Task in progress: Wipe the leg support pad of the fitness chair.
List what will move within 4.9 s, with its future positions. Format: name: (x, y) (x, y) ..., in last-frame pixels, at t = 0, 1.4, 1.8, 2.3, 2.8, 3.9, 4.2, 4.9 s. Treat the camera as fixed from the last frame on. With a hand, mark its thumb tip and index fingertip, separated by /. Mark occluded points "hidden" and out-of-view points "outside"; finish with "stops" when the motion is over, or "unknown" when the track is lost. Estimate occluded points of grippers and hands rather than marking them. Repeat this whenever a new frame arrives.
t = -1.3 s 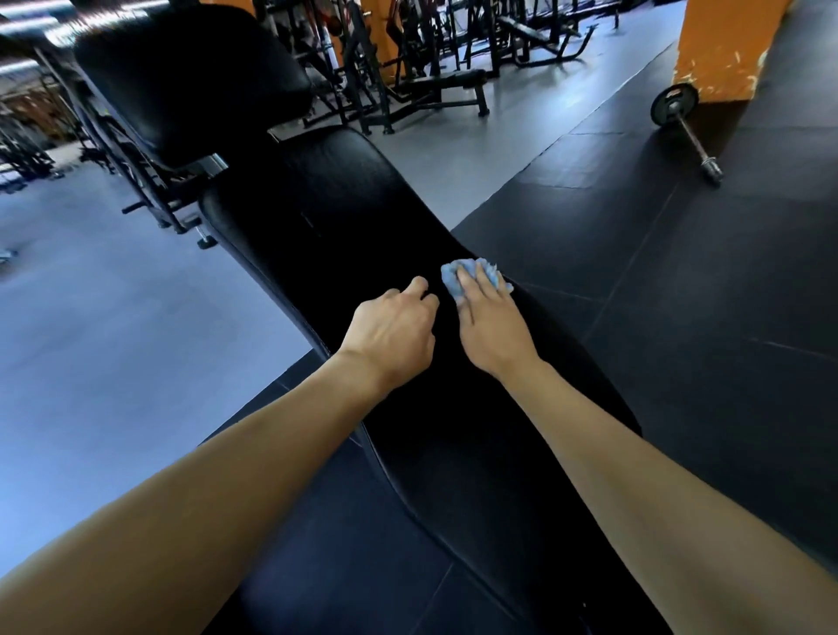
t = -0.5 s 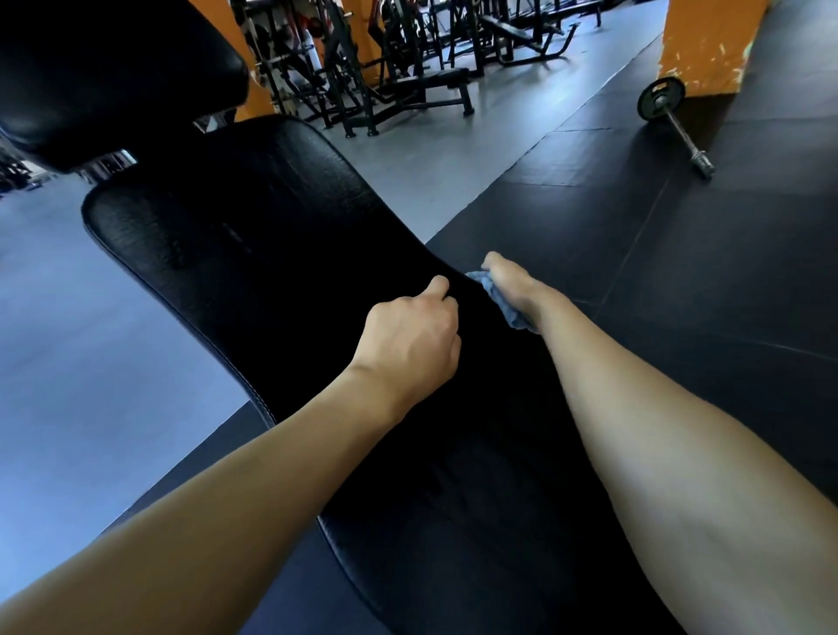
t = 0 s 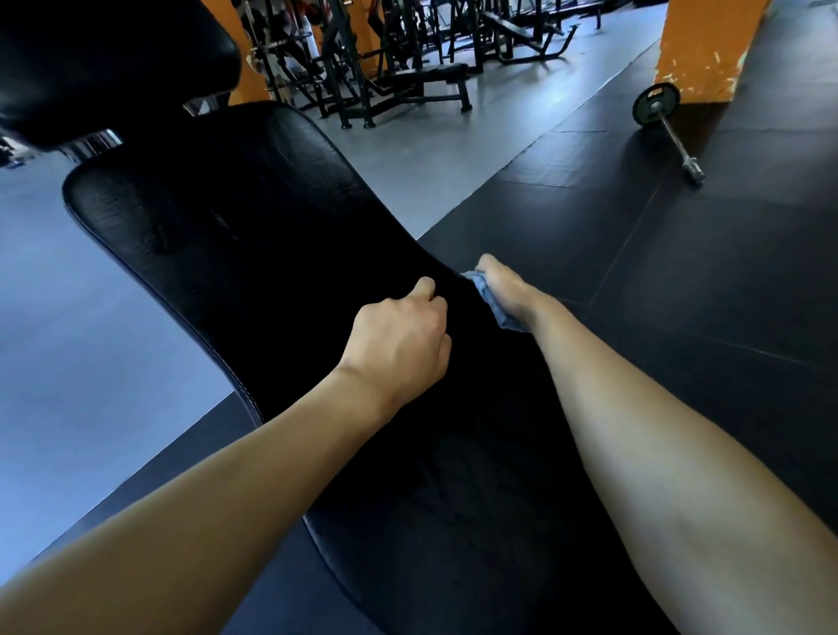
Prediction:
light blue cleaning cloth: (492, 300) (560, 382) (524, 314) (572, 376) (566, 377) (358, 402) (445, 321) (305, 469)
left hand: (438, 319)/(425, 321) (467, 370)/(457, 351) (490, 347)/(473, 351) (507, 352)/(489, 358) (505, 359)/(489, 363) (297, 435)/(294, 437) (269, 440)/(272, 430) (202, 546)/(206, 522)
right hand: (482, 269)/(490, 284) (575, 347)/(552, 367) (511, 287)/(500, 314) (543, 338)/(564, 354) (563, 349)/(563, 380) (358, 430)/(345, 379) (435, 340)/(454, 300) (296, 521)/(295, 457)

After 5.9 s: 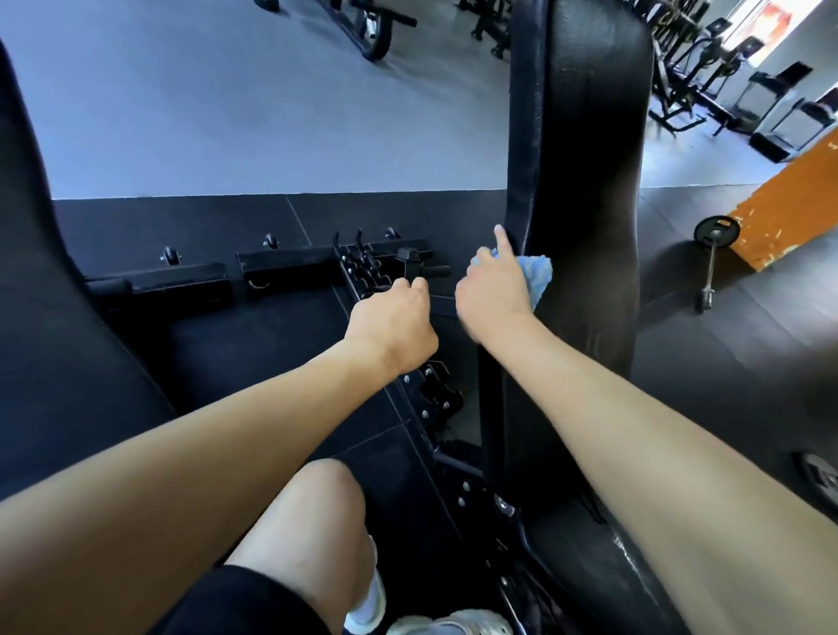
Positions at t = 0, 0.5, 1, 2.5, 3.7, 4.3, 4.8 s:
light blue cleaning cloth: (524, 275) (493, 355) (534, 353) (589, 328) (596, 307) (640, 296) (606, 368)
left hand: (414, 320)/(416, 307) (459, 325)/(448, 324) (497, 319)/(480, 330) (513, 322)/(505, 304) (570, 311)/(564, 309) (580, 322)/(581, 320) (586, 358)/(585, 351)
right hand: (476, 315)/(489, 316) (475, 393)/(476, 388) (508, 376)/(522, 332) (578, 347)/(603, 320) (574, 333)/(592, 297) (615, 309)/(640, 291) (582, 383)/(588, 357)

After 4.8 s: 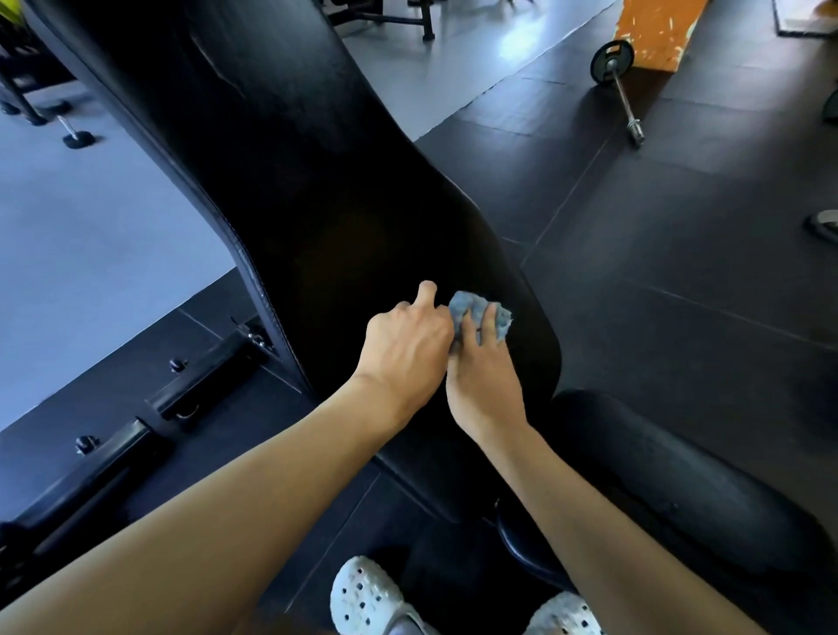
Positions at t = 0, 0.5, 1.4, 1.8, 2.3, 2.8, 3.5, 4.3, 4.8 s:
light blue cleaning cloth: (479, 316) (500, 247) (386, 397) (302, 391) (312, 353) (335, 381) (400, 446) (427, 473) (410, 477)
left hand: (432, 330)/(430, 322) (431, 322)/(429, 319) (297, 438)/(319, 416) (273, 456)/(288, 452) (266, 479)/(276, 468) (286, 485)/(300, 493) (314, 508)/(330, 508) (304, 518)/(306, 542) (357, 508)/(365, 529)
right hand: (459, 350)/(460, 313) (493, 276)/(503, 244) (398, 420)/(396, 359) (331, 447)/(286, 388) (289, 409)/(305, 388) (322, 438)/(336, 425) (408, 510)/(406, 496) (443, 533)/(428, 505) (429, 521)/(404, 516)

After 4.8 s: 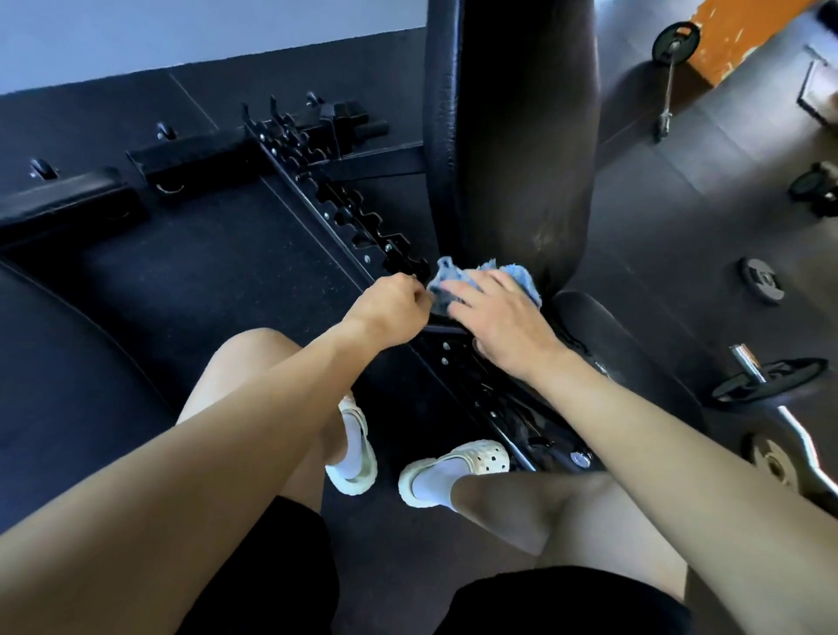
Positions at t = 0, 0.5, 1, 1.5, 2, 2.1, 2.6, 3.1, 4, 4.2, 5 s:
light blue cleaning cloth: (478, 281) (501, 285) (531, 247) (535, 290) (546, 275) (547, 294) (525, 300) (522, 321) (518, 265) (519, 260) (537, 240)
left hand: (425, 291)/(422, 311) (454, 259)/(437, 280) (470, 270)/(446, 292) (528, 279)/(549, 238) (535, 264)/(519, 247) (520, 265)/(513, 246) (471, 258)/(503, 282) (559, 293)/(570, 277) (493, 230)/(492, 225) (504, 226)/(504, 219) (503, 226)/(502, 217)
right hand: (483, 318)/(459, 311) (492, 291)/(498, 283) (515, 260)/(524, 249) (548, 283)/(568, 230) (577, 291)/(603, 298) (572, 295)/(599, 299) (587, 322)/(543, 299) (547, 298)/(538, 257) (482, 270)/(487, 241) (489, 263)/(504, 225) (517, 242)/(531, 210)

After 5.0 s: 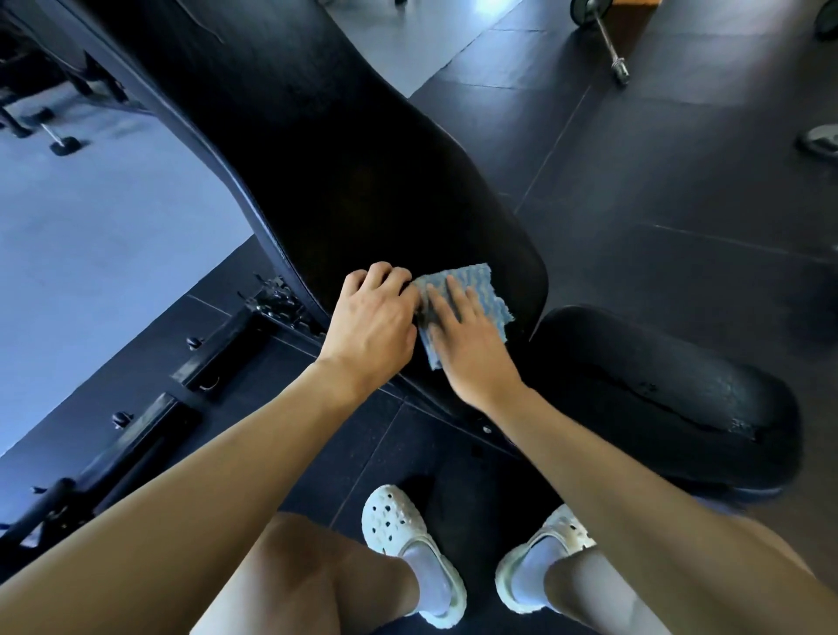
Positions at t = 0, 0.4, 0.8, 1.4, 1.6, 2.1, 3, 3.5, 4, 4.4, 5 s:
light blue cleaning cloth: (462, 304) (470, 303) (491, 288) (505, 261) (515, 235) (511, 262) (527, 241) (528, 243) (526, 243) (520, 301) (516, 291)
left hand: (403, 321)/(404, 309) (416, 327)/(419, 329) (411, 336)/(418, 339) (465, 289)/(462, 286) (471, 268)/(467, 267) (471, 270)/(467, 269) (490, 261)/(484, 259) (504, 260)/(496, 262) (508, 277)/(500, 274) (482, 324)/(479, 317) (442, 347)/(442, 343)
right hand: (441, 317)/(442, 280) (440, 326)/(441, 292) (458, 300)/(467, 268) (483, 269)/(490, 235) (496, 255)/(503, 217) (492, 273)/(498, 248) (511, 239)/(514, 228) (536, 231)/(519, 248) (530, 241)/(528, 241) (509, 322)/(520, 303) (489, 309)/(506, 275)

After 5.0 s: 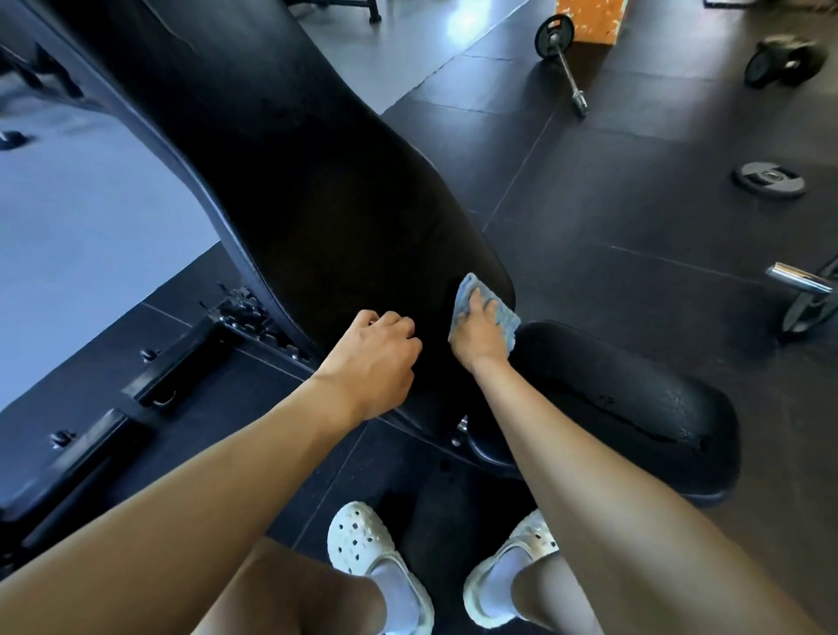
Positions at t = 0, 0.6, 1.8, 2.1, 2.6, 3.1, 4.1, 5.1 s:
light blue cleaning cloth: (484, 308) (452, 347) (337, 363) (386, 424) (391, 428) (428, 384) (430, 438) (440, 434)
left hand: (414, 362)/(414, 357) (379, 398)/(378, 396) (318, 467)/(326, 475) (315, 460)/(329, 466) (337, 456)/(348, 454) (386, 403)/(374, 411) (367, 411)/(373, 409) (390, 436)/(397, 432)
right hand: (459, 324)/(475, 292) (421, 380)/(437, 334) (364, 418)/(370, 399) (427, 458)/(431, 451) (421, 453)/(413, 464) (436, 404)/(440, 388) (460, 410)/(427, 399) (459, 409)/(439, 399)

